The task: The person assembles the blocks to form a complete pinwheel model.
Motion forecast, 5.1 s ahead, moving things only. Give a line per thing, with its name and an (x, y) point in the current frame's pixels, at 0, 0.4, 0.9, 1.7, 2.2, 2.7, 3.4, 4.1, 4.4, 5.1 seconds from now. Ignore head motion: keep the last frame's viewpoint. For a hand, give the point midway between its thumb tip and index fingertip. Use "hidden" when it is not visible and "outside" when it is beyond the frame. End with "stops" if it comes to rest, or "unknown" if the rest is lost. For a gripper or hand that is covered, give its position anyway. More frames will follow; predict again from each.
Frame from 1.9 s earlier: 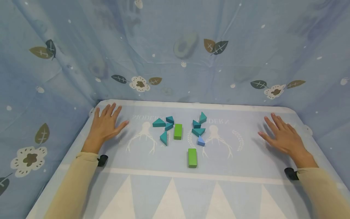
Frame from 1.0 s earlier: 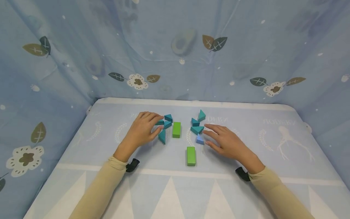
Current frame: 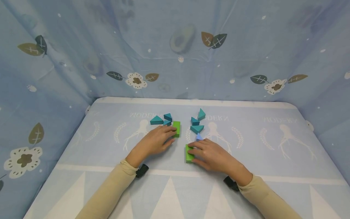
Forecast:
green rectangular block: (177, 128) (177, 129) (178, 129) (181, 129) (184, 129) stops
green rectangular block: (190, 153) (187, 149) (186, 147) stops
left hand: (174, 137) (174, 137) (175, 136) (176, 137) (179, 139) (181, 142) (181, 142) (180, 143) (181, 143) (184, 147)
right hand: (188, 158) (186, 153) (185, 152) (185, 153) (185, 153) (184, 153) (185, 153) (185, 153) (193, 144) (194, 144)

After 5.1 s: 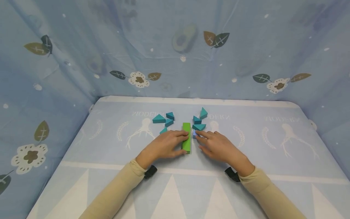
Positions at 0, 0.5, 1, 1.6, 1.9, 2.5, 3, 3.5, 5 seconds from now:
light blue triangular block: (195, 134) (193, 130) (192, 127) (193, 124) (192, 120) (188, 119) (188, 119) stops
right hand: (196, 142) (194, 137) (191, 135) (191, 129) (192, 125) (189, 121) (188, 121) (188, 122) (192, 118)

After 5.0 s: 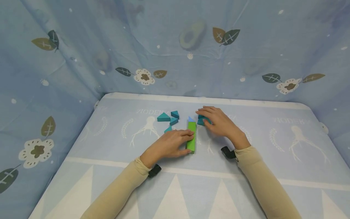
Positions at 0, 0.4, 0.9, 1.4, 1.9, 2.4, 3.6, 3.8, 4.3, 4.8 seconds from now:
right hand: (198, 117) (204, 116) (202, 117) (202, 116) (202, 117) (203, 121) (205, 118) (206, 120) (205, 120) (203, 120)

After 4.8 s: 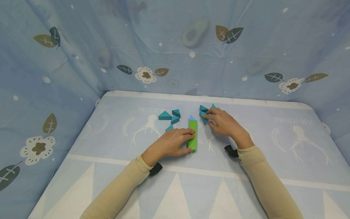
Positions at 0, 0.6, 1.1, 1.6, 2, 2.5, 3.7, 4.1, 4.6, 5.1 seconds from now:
large teal triangular block: (204, 117) (203, 118) (201, 117) (199, 117) stops
right hand: (205, 119) (207, 117) (204, 120) (204, 119) (201, 120) (200, 121) (197, 122) (197, 123) (202, 118) (207, 114)

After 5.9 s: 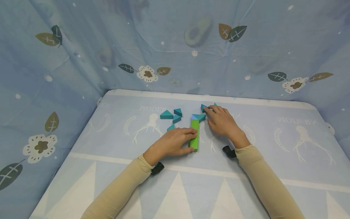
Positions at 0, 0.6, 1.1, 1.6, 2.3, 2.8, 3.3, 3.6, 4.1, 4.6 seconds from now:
small teal triangular block: (203, 108) (200, 107) (197, 109) (195, 111) stops
right hand: (204, 114) (202, 112) (201, 112) (199, 115) (197, 117) (200, 117) (196, 118) (197, 118) (199, 118) (197, 113)

